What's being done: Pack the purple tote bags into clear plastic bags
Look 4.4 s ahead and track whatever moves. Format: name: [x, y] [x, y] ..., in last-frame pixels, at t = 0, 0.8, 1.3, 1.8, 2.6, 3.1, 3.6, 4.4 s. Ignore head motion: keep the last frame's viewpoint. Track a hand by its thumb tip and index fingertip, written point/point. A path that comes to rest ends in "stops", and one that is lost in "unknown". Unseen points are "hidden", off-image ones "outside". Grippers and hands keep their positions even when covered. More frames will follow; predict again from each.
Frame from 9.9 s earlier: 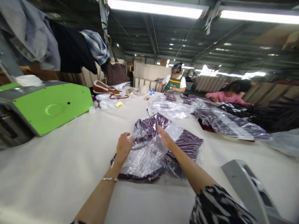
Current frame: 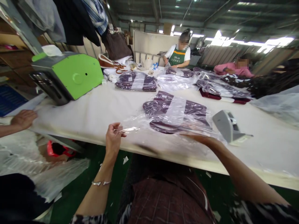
purple tote in open clear plastic bag: [176, 114] [173, 116] [176, 118] [178, 120] [176, 116] [174, 108] [175, 103] [179, 105]
left hand: [122, 126]/[119, 125] [151, 154]/[147, 150] [158, 166]/[156, 172] [166, 163]/[170, 158] [149, 133]/[151, 124] [150, 128]/[153, 125] [162, 143]/[166, 135] [154, 136]/[155, 131]
right hand: [181, 134]/[177, 128] [157, 151]/[155, 145] [159, 171]/[154, 160] [166, 162]/[159, 151] [161, 141]/[157, 136] [171, 116]/[167, 111] [174, 122]/[171, 116] [187, 132]/[189, 127]

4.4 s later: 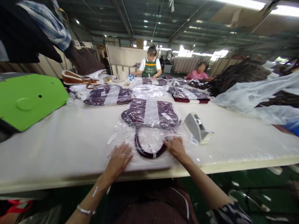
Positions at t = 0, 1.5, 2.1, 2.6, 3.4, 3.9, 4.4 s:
left hand: [131, 156]/[132, 149] [130, 123]/[126, 120] [126, 137]/[128, 128] [105, 169]/[106, 154] [123, 116]/[117, 114] [125, 113]/[119, 115] [133, 111]/[130, 116]
right hand: [165, 142]/[166, 136] [174, 132]/[182, 126] [170, 137]/[170, 127] [199, 166]/[194, 154] [162, 114]/[162, 110] [167, 109]/[167, 109] [159, 118]/[161, 115]

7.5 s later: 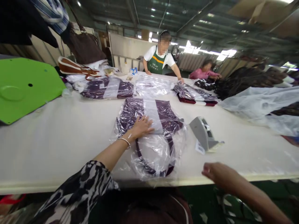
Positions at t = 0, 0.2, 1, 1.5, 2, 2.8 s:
purple tote in open clear plastic bag: [151, 121] [148, 122] [153, 124] [153, 123] [151, 121] [147, 127]
left hand: [153, 129]/[152, 121] [156, 137]/[155, 124] [107, 165]/[104, 160] [108, 177]/[103, 167] unknown
right hand: [201, 162]/[204, 167] [177, 128]/[175, 121] [183, 154]/[179, 146] [127, 135]/[127, 125] [124, 136]/[128, 125] [112, 174]/[109, 177]

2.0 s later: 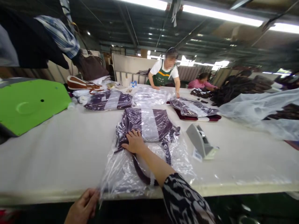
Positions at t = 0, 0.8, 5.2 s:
purple tote in open clear plastic bag: [149, 129] [142, 134] hidden
small white barcode label: [198, 155] [198, 155] [195, 148]
right hand: [123, 145]/[127, 134] [109, 181]/[106, 184] [196, 152]/[194, 145]

